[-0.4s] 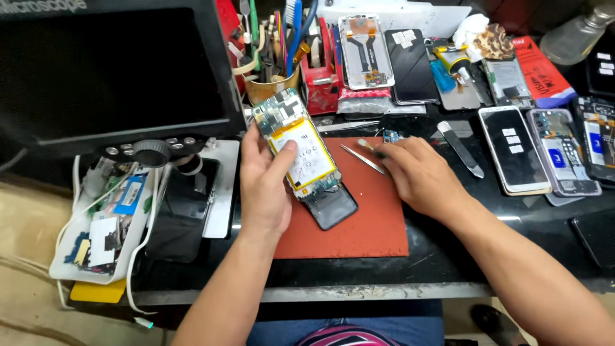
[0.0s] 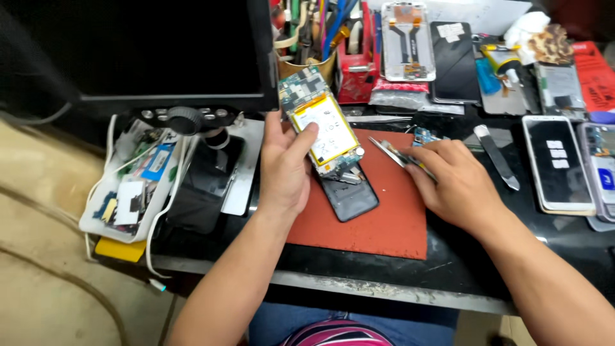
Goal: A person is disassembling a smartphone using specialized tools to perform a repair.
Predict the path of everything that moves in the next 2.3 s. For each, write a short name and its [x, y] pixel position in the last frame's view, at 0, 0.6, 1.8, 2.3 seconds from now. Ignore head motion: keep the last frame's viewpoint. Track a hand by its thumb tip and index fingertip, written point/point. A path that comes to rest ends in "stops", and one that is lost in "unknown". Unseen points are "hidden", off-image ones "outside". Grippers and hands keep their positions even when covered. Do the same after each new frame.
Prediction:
left hand: [312, 124]/[283, 97] [310, 123]/[285, 95] [296, 115]/[302, 80] [299, 114]/[312, 83]
right hand: [407, 167]/[406, 150] [406, 169]/[406, 152] [442, 152]/[444, 123] [427, 160]/[438, 123]

